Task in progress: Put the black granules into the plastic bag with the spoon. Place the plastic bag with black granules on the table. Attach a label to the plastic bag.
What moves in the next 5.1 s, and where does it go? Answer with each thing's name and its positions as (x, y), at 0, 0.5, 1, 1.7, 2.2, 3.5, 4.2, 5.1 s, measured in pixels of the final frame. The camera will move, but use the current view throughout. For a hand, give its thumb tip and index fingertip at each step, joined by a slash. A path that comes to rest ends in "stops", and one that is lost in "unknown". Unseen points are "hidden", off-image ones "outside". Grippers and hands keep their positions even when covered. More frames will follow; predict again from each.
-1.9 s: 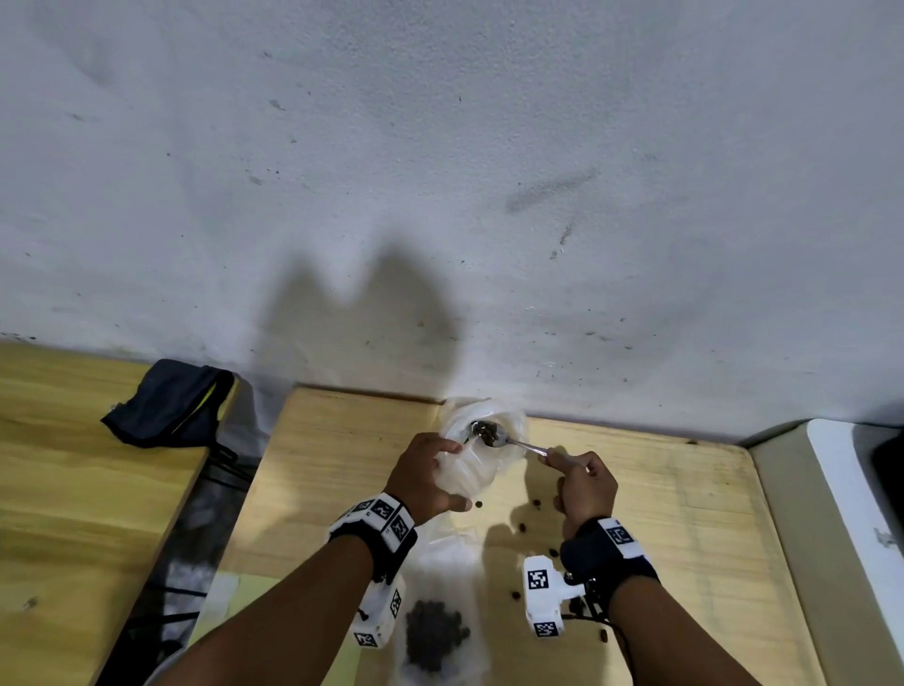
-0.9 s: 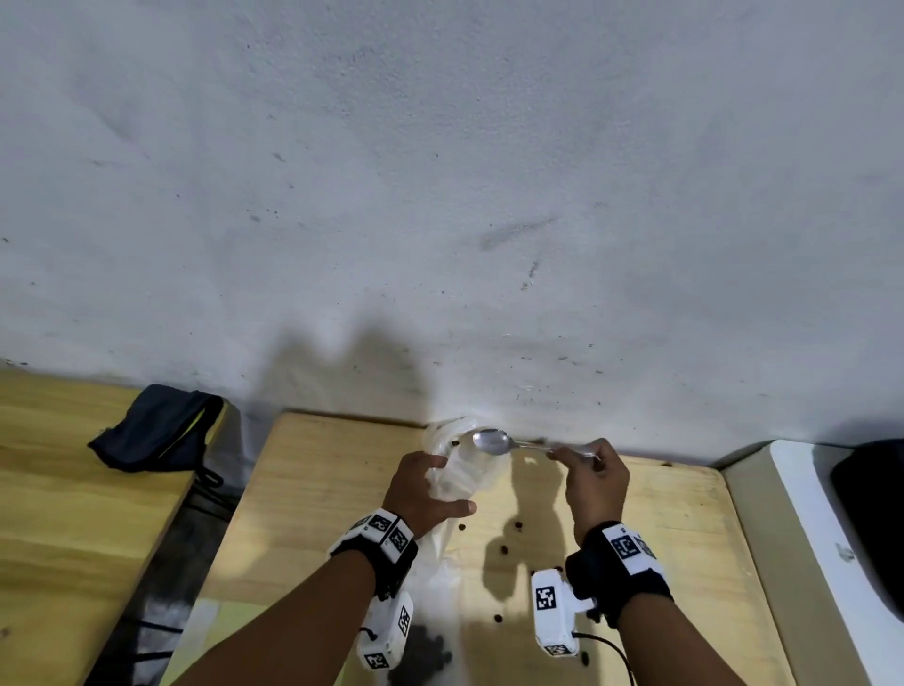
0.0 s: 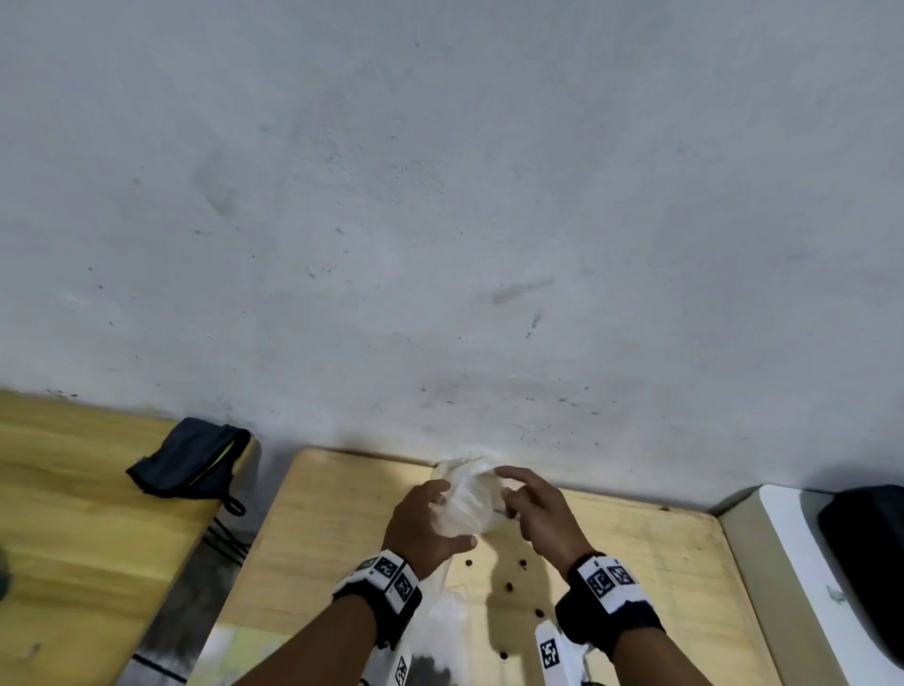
clear zip bag of black granules: (463, 515) (489, 513) (482, 510) (484, 501) (425, 570) (212, 673) (337, 603) (550, 635)
small white label: hidden hidden hidden hidden hidden (303, 641) (353, 550) (555, 585)
left hand: (479, 543)/(452, 488) (474, 448)/(468, 440) (474, 443)/(472, 453) (457, 440)/(464, 441) (400, 546)/(394, 499) (197, 661)/(198, 612) (334, 557)/(340, 533) (549, 588)/(547, 568)
right hand: (507, 495)/(495, 481) (512, 460)/(527, 428) (508, 453)/(526, 464) (523, 446)/(546, 446) (464, 534)/(458, 517) (308, 639)/(309, 650) (355, 555)/(368, 541) (574, 614)/(594, 615)

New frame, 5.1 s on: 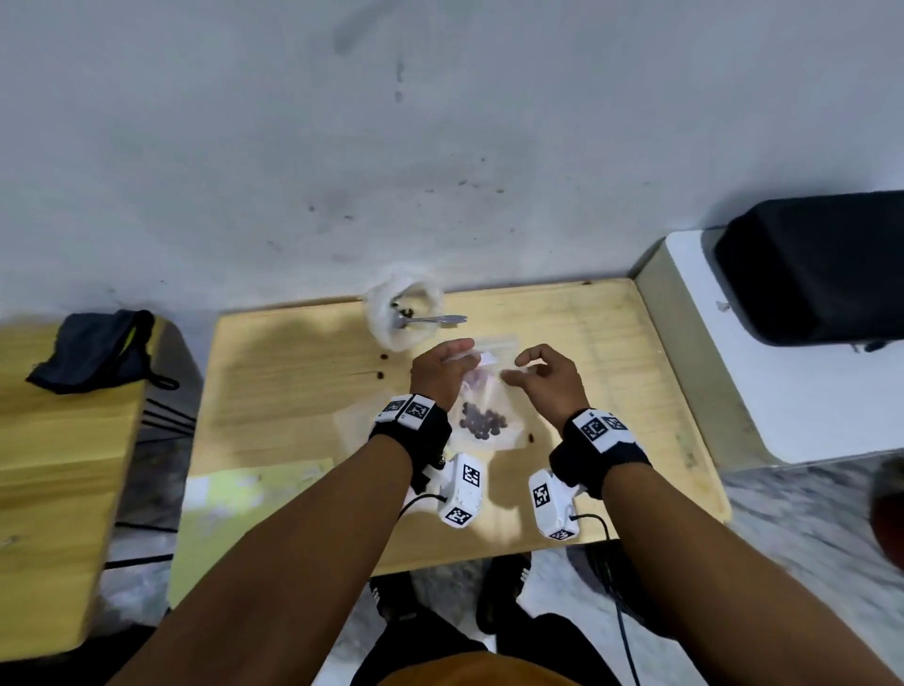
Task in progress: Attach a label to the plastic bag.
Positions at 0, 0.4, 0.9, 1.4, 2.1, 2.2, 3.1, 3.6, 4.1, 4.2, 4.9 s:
clear zip bag of black granules: (486, 396) (600, 439) (610, 440) stops
clear zip bag of black granules: (364, 429) (364, 429) (364, 429) (364, 429) (382, 453) (378, 448) (170, 501) (196, 505) (242, 469) (263, 454) (370, 424)
small white label: (486, 359) (593, 407) (604, 407) stops
small white label: hidden hidden hidden hidden hidden hidden hidden hidden (254, 441) (265, 426) (363, 395)
left hand: (478, 360)/(474, 346) (582, 422)/(575, 402) (578, 412)/(576, 397) (374, 423)/(376, 415) (348, 458)/(349, 447) (347, 451)/(346, 439) (160, 512)/(156, 493) (189, 509)/(183, 495) (228, 460)/(222, 449) (249, 448)/(242, 430) (359, 399)/(354, 394)
right hand: (502, 373)/(519, 369) (625, 430)/(618, 411) (630, 431)/(626, 405) (438, 447)/(432, 433) (403, 434)/(411, 423) (408, 424)/(410, 421) (292, 487)/(298, 474) (283, 487)/(282, 486) (252, 444)/(259, 438) (262, 430)/(265, 425) (366, 394)/(371, 388)

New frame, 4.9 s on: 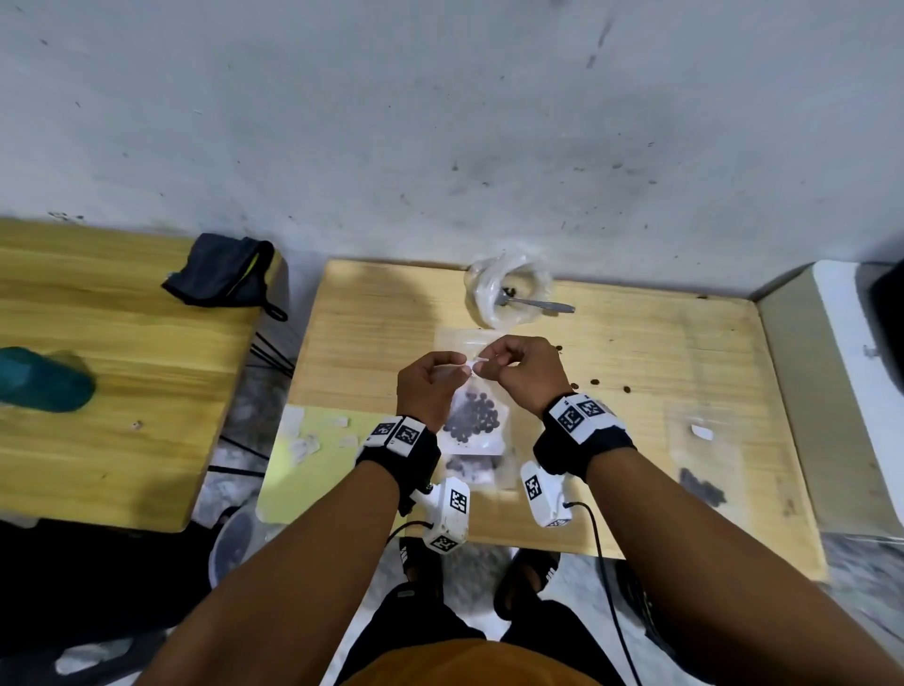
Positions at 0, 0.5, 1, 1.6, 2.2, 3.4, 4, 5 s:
clear zip bag of black granules: (473, 395) (471, 403) (466, 400) (476, 395) (468, 400) (460, 400) (505, 381) (708, 459)
small white label: (472, 365) (470, 367) (469, 366) (473, 361) (463, 368) (456, 369) (509, 346) (710, 431)
left hand: (467, 368)/(464, 362) (467, 374)/(465, 367) (454, 371)/(453, 365) (459, 377)/(455, 370) (451, 377)/(450, 370) (444, 377)/(440, 371) (475, 378)/(473, 374) (687, 460)/(686, 456)
right hand: (474, 365)/(480, 360) (476, 366)/(480, 360) (487, 364)/(487, 362) (480, 363)/(487, 364) (482, 370)/(466, 366) (462, 365)/(497, 358) (523, 390)/(523, 376) (717, 473)/(724, 448)

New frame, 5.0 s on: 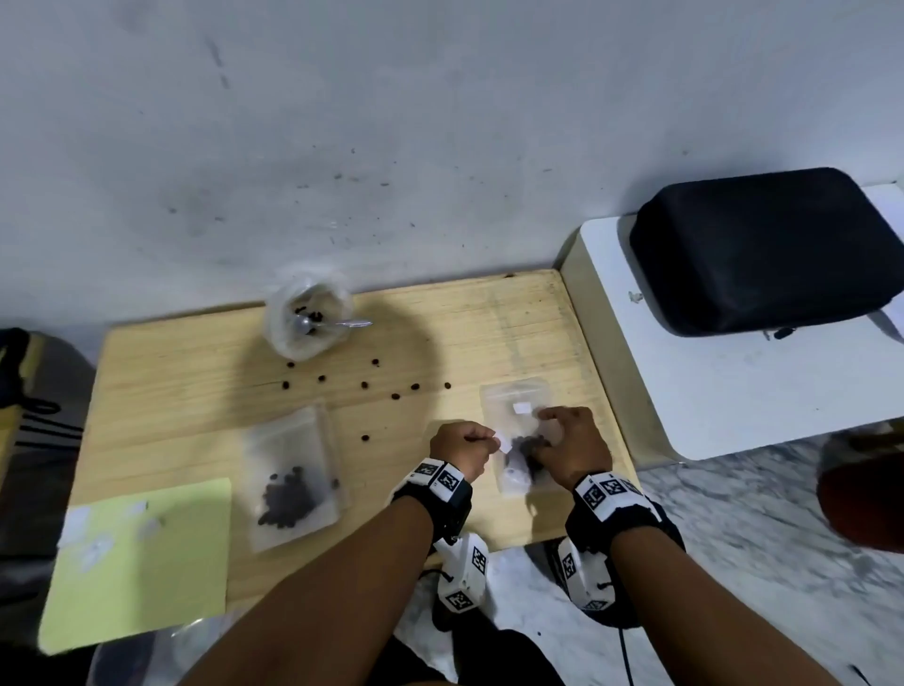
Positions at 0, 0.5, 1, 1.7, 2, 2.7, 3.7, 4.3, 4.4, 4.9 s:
clear zip bag of black granules: (290, 478) (290, 478) (290, 478) (270, 486) (273, 484) (245, 480) (173, 426) (179, 436) (183, 439) (186, 442)
small white label: (503, 444) (324, 444) (203, 474) hidden hidden (267, 452) (184, 386) (181, 393) (183, 396) (189, 402)
left hand: (499, 443)/(496, 440) (322, 446)/(321, 448) (162, 527)/(157, 516) (250, 496)/(251, 482) (256, 493)/(259, 479) (236, 470)/(236, 461) (183, 415)/(165, 377) (171, 392)/(171, 384) (174, 395)/(175, 388) (174, 399)/(174, 396)
right hand: (530, 447)/(536, 420) (346, 439)/(339, 435) (213, 477)/(208, 461) (304, 459)/(304, 460) (307, 470)/(303, 471) (279, 452)/(279, 449) (190, 379)/(190, 383) (185, 389)/(191, 388) (187, 391)/(195, 392) (209, 377)/(216, 365)

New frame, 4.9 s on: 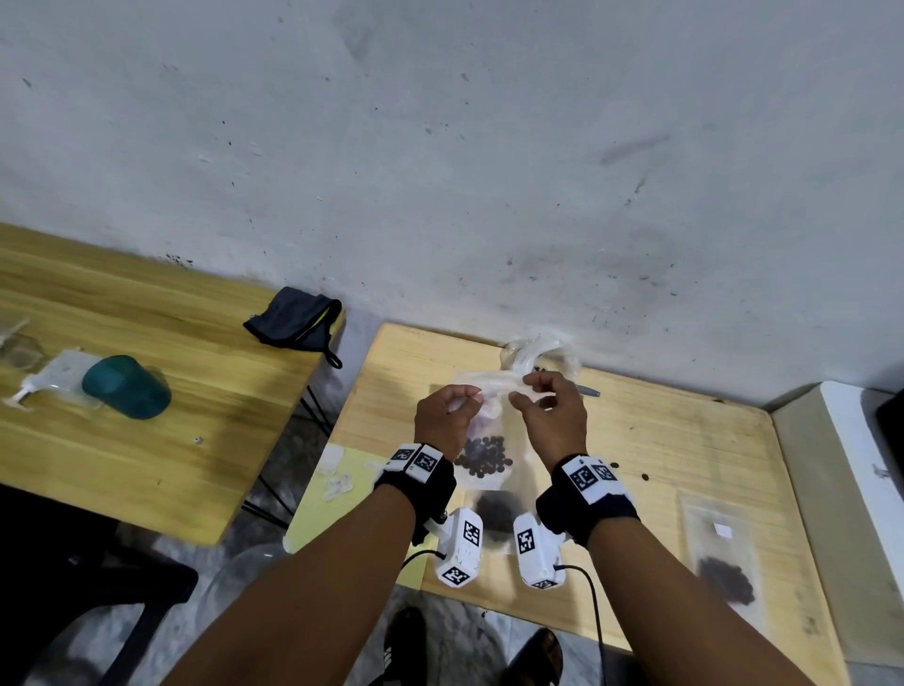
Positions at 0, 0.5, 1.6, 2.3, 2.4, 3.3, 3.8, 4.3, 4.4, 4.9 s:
clear zip bag of black granules: (487, 433) (491, 442) (491, 444) (501, 445) (505, 445) (701, 550) (702, 548) (721, 560) stops
small white label: (490, 403) (493, 409) (490, 415) (503, 418) (511, 412) (721, 518) (721, 524) stops
left hand: (479, 396)/(479, 394) (483, 407)/(488, 400) (486, 410)/(486, 398) (496, 418)/(496, 400) (501, 420)/(502, 402) (693, 530)/(702, 515) (646, 509)/(649, 495) (487, 487)/(485, 476) (486, 491)/(485, 480) (485, 498)/(485, 488)
right hand: (516, 391)/(524, 383) (508, 405)/(505, 412) (501, 407)/(532, 409) (509, 417)/(538, 409) (524, 422)/(548, 414) (736, 558)/(740, 543) (699, 538)/(700, 523) (533, 510)/(541, 483) (523, 508)/(538, 483) (526, 503)/(538, 488)

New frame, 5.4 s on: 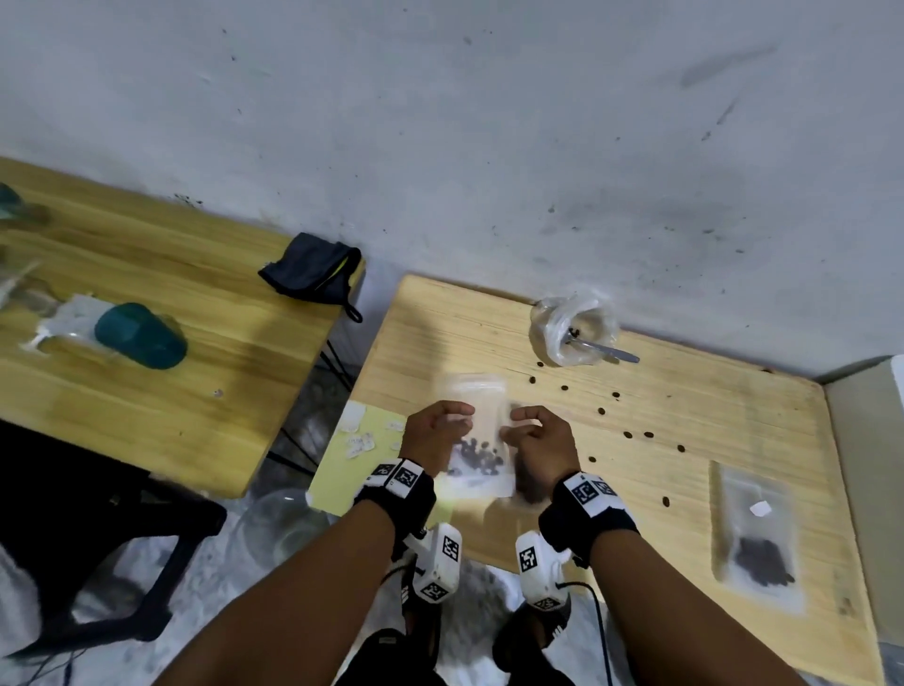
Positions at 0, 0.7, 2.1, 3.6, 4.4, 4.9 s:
clear zip bag of black granules: (476, 436) (298, 443) (511, 400) (770, 535) stops
clear zip bag of black granules: (528, 484) (528, 484) (528, 484) (528, 484) (528, 484) (538, 466)
small white label: (400, 445) (392, 444) (516, 371) (768, 513) stops
left hand: (467, 428)/(471, 417) (291, 437)/(289, 424) (503, 363)/(509, 353) (745, 534)/(737, 507) (524, 442)/(528, 435) (524, 459)/(527, 447)
right hand: (503, 434)/(509, 421) (398, 446)/(399, 443) (521, 366)/(551, 369) (771, 545)/(784, 538) (573, 486)/(575, 464) (559, 478)/(562, 460)

